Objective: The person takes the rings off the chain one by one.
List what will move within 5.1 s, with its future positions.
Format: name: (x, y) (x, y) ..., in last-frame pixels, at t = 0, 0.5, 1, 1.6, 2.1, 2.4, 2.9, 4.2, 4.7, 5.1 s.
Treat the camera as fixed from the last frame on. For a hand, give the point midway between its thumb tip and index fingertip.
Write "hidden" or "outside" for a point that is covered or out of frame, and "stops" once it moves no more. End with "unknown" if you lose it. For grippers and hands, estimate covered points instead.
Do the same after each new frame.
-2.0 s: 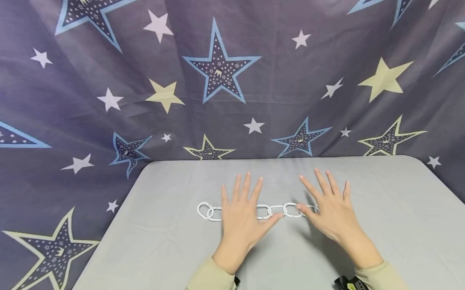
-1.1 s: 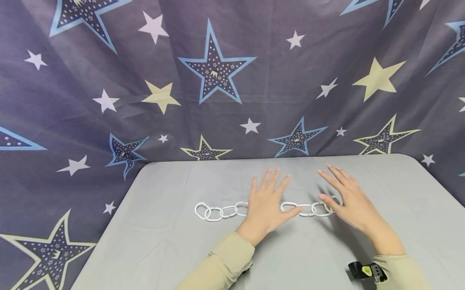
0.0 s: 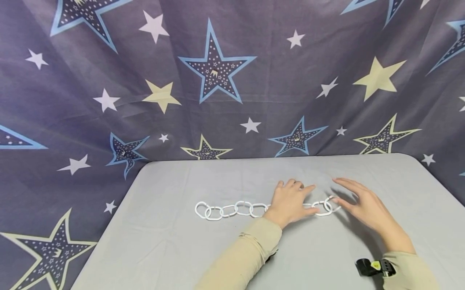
white plastic ring: (332, 204) (332, 204) (332, 203) (333, 207) (333, 203) (332, 201) (328, 199) (316, 201) stops
left hand: (312, 197) (315, 201) (312, 204) (309, 205) (308, 204) (308, 202) (308, 200) (301, 200) stops
right hand: (328, 189) (330, 194) (329, 197) (331, 201) (330, 198) (329, 195) (326, 191) (313, 192) (312, 194) (312, 197)

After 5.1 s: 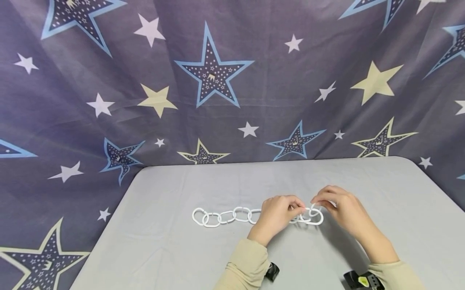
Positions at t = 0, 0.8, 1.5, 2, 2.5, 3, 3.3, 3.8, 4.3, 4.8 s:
white plastic ring: (315, 209) (315, 206) (325, 184) (328, 180) (330, 183) stops
white plastic ring: (312, 217) (313, 218) (311, 212) (308, 210) (308, 209) (307, 210) (307, 209) (307, 208) stops
right hand: (312, 202) (313, 198) (324, 178) (329, 175) (331, 178) (332, 175) (327, 178) (312, 195) (306, 202) (307, 202)

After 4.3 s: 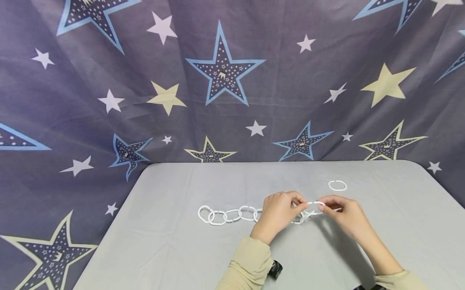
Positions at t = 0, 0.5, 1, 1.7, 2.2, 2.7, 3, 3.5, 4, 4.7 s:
white plastic ring: (314, 208) (316, 206) (317, 205) (318, 204) (320, 207) (315, 209) (313, 210) (311, 214) (322, 209) (338, 200)
white plastic ring: (306, 215) (306, 215) (308, 213) (307, 212) (307, 211) stops
left hand: (302, 203) (301, 203) (298, 215) (298, 214) (299, 209) (299, 206) (298, 206) stops
right hand: (313, 203) (314, 202) (317, 200) (317, 200) (316, 200) (312, 203) (310, 204) (307, 206) (320, 201) (337, 195)

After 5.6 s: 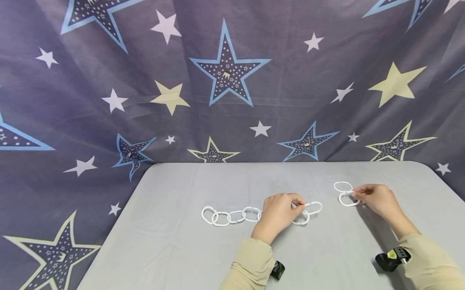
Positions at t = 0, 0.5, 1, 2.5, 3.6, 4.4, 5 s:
left hand: (300, 204) (300, 204) (300, 204) (300, 204) (290, 212) (290, 225) (288, 217)
right hand: (347, 193) (346, 195) (348, 195) (312, 201) (309, 200) stops

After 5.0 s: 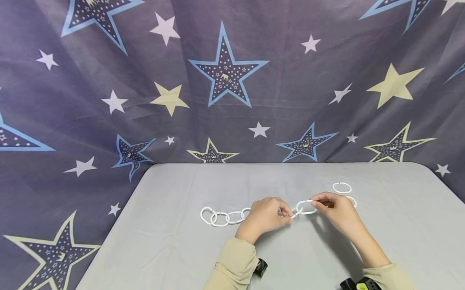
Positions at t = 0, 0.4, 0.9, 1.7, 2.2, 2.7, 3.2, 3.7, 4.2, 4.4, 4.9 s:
white plastic ring: (307, 207) (306, 208) (303, 211) (299, 212) (300, 215) (301, 214) (302, 214) (311, 206) (322, 188) stops
left hand: (287, 217) (287, 214) (287, 211) (286, 208) (286, 210) (286, 209) (286, 207) (285, 205) stops
right hand: (306, 200) (304, 201) (299, 203) (294, 207) (296, 208) (297, 208) (298, 206) (310, 198) (321, 182) stops

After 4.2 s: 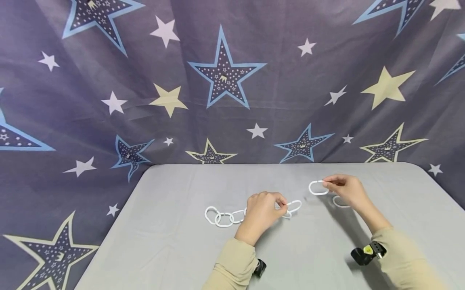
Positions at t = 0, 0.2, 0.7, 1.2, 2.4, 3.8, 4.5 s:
left hand: (282, 205) (281, 204) (282, 202) (281, 202) (280, 201) (273, 206) (272, 204)
right hand: (318, 182) (318, 180) (317, 183) (318, 183) (300, 193) (290, 198) (287, 196)

